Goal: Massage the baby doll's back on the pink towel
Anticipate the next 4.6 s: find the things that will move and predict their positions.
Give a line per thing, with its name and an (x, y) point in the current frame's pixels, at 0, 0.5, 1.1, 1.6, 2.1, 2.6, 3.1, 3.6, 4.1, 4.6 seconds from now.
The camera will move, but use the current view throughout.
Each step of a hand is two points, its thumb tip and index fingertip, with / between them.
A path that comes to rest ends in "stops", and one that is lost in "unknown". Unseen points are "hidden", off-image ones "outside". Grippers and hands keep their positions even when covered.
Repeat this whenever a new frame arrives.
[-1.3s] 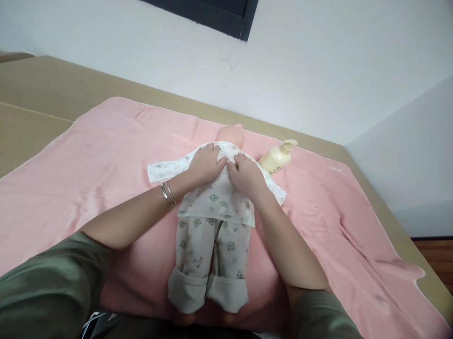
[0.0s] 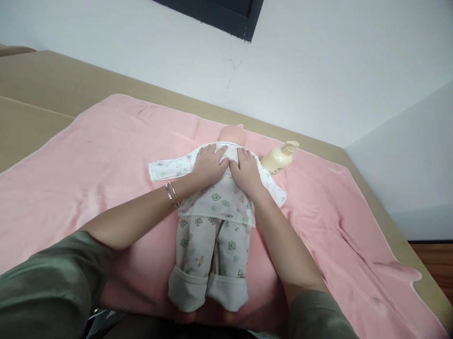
left hand: (225, 156)/(226, 147) (221, 156)/(220, 156) (225, 161)/(222, 151) (228, 167)/(223, 152) (225, 156)/(223, 147) (224, 156)/(224, 148) (226, 164)/(224, 154) (225, 160)/(225, 157) (224, 158)/(225, 157) (227, 167)/(227, 154)
right hand: (232, 159)/(237, 148) (231, 163)/(233, 152) (232, 162)/(237, 152) (236, 158)/(240, 148) (230, 165)/(236, 153) (231, 161)/(235, 148) (233, 158)/(239, 148) (230, 166)/(236, 155) (229, 168)/(234, 155) (235, 157)/(238, 150)

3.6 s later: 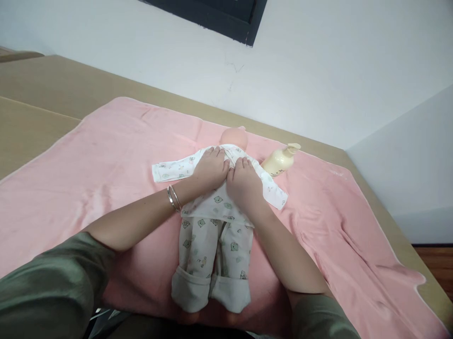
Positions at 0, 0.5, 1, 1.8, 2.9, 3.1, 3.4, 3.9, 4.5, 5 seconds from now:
left hand: (227, 162)/(227, 159) (226, 160)/(227, 159) (229, 168)/(229, 156) (226, 159)/(227, 149) (225, 156)/(224, 156) (228, 163)/(227, 155) (229, 165)/(230, 157) (232, 170)/(231, 155) (227, 160)/(227, 151) (226, 159)/(228, 151)
right hand: (232, 168)/(238, 157) (231, 169)/(236, 157) (237, 159)/(240, 152) (236, 159)/(237, 152) (230, 170)/(230, 158) (235, 166)/(232, 159) (236, 163)/(239, 154) (239, 160)/(237, 153) (235, 167)/(234, 156) (234, 160)/(235, 149)

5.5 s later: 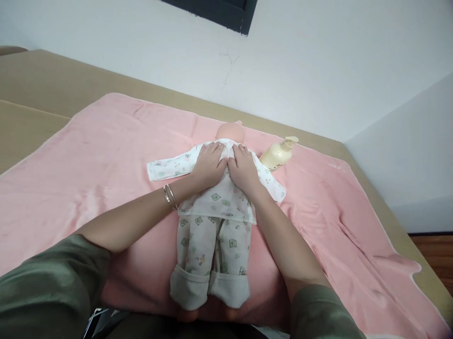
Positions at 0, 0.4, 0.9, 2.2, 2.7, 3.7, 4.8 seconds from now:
left hand: (224, 156)/(224, 146) (225, 161)/(227, 149) (219, 153)/(226, 146) (225, 159)/(225, 152) (225, 161)/(223, 150) (223, 159)/(225, 147) (222, 159)/(216, 137)
right hand: (231, 157)/(233, 145) (232, 158)/(234, 144) (225, 168)/(222, 151) (231, 157)/(235, 147) (232, 155)/(234, 146) (237, 157)/(238, 139) (231, 157)/(229, 144)

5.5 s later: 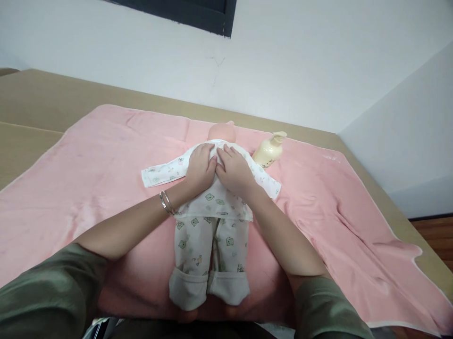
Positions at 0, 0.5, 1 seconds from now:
left hand: (213, 157)/(214, 146) (287, 136)/(292, 128) (262, 100)/(269, 106)
right hand: (218, 161)/(216, 149) (292, 129)/(289, 105) (260, 133)/(264, 121)

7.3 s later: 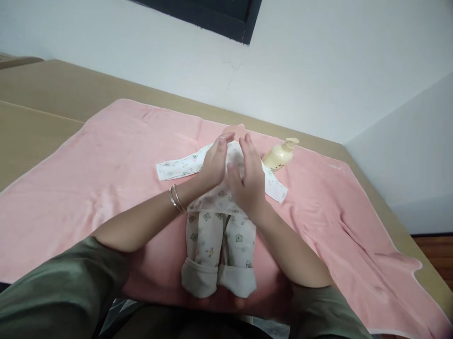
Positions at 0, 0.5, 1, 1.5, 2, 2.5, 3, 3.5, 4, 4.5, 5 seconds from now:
left hand: (222, 135)/(233, 134) (223, 152)/(229, 147) (221, 149)/(229, 149) (224, 151)/(230, 150) (227, 153)/(230, 147) (230, 159)/(230, 150) (221, 153)/(223, 145) (226, 158)/(224, 159) (226, 153)/(224, 153) (230, 160)/(228, 160) (227, 156)/(224, 157)
right hand: (231, 165)/(234, 136) (232, 156)/(233, 145) (226, 165)/(222, 150) (224, 170)/(218, 157) (237, 153)/(236, 144) (234, 158)/(237, 148) (228, 164)/(236, 151) (235, 158)/(241, 154) (233, 157)/(240, 147) (234, 155)/(240, 150) (236, 157)/(235, 160)

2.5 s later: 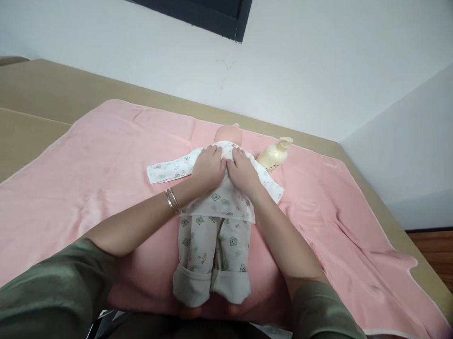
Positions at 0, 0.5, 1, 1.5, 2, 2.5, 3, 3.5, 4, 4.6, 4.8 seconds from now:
left hand: (224, 160)/(224, 151) (215, 153)/(216, 145) (220, 159)/(218, 160) (219, 154)/(218, 154) (223, 161)/(222, 161) (220, 157)/(217, 158) (221, 154)/(217, 162) (223, 162)/(221, 164) (221, 154)/(217, 158) (222, 155)/(218, 156) (221, 163)/(220, 165)
right hand: (228, 159)/(231, 148) (222, 165)/(230, 151) (228, 159)/(235, 155) (227, 158)/(234, 147) (228, 156)/(234, 150) (230, 157)/(229, 161) (231, 161)/(230, 167) (229, 156)/(230, 156) (227, 159)/(228, 160) (227, 158)/(230, 155) (227, 158)/(231, 158)

